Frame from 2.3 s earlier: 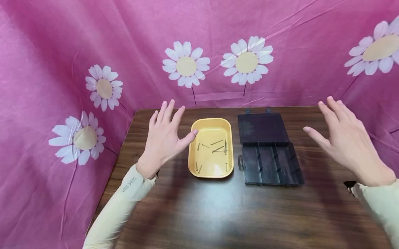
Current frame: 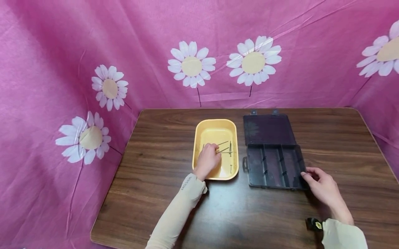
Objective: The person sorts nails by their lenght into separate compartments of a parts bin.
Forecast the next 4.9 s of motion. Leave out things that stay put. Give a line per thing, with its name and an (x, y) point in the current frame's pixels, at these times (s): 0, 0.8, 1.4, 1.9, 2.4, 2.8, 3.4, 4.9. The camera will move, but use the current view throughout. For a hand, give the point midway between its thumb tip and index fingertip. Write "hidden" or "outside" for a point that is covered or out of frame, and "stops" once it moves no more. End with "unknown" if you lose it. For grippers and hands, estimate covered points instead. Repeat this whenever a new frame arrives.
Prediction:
long steel nail: (224, 149) (223, 150) (223, 151) (222, 151) (221, 150) (221, 148) (220, 145) (233, 148)
left hand: (223, 152) (222, 154) (221, 157) (221, 158) (222, 157) (223, 153) (227, 150) (239, 149)

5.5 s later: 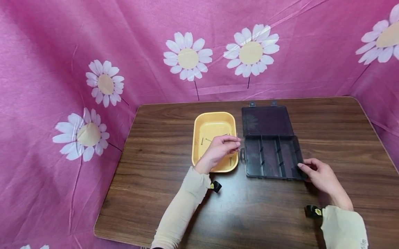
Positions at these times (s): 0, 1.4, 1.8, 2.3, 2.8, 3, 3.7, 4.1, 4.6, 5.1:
long steel nail: (240, 142) (257, 155) (258, 156) (251, 153) (252, 156) (252, 156) (259, 161) stops
left hand: (245, 143) (266, 157) (267, 159) (259, 156) (260, 158) (259, 158) (259, 158) (260, 159) (231, 138) (223, 134)

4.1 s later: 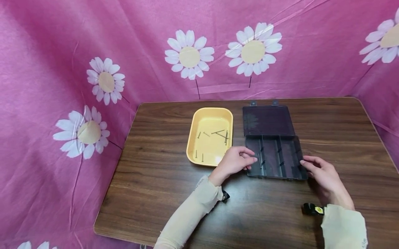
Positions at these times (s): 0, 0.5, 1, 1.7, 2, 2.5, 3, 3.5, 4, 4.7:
left hand: (261, 159) (232, 137) (224, 133) (225, 136) (226, 138) (220, 146) (224, 149) (225, 150) (223, 147) (226, 141)

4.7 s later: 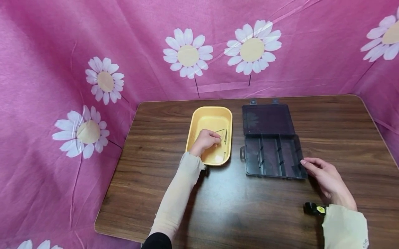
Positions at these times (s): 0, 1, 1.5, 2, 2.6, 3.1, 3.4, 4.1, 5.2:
long steel nail: (221, 138) (221, 133) (220, 129) (222, 129) (235, 132) (245, 136) (248, 139) (254, 145) (255, 152)
left hand: (225, 141) (226, 135) (227, 132) (230, 131) (242, 135) (251, 138) (255, 142) (261, 147) (263, 154)

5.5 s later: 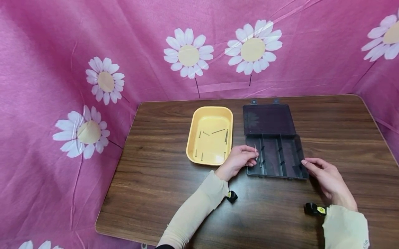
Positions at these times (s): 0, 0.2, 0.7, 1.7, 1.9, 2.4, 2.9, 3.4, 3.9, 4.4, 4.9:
long steel nail: (256, 152) (255, 153) (256, 158) (257, 161) stops

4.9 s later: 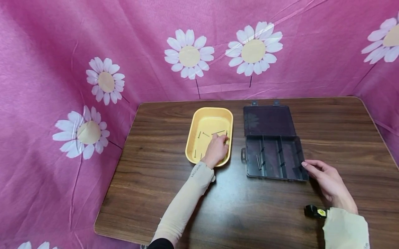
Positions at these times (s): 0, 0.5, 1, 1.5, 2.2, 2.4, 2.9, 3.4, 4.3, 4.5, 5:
left hand: (232, 142) (228, 144) (227, 143) (226, 144) (227, 149) (227, 149) (228, 149) (227, 149) (228, 148) stops

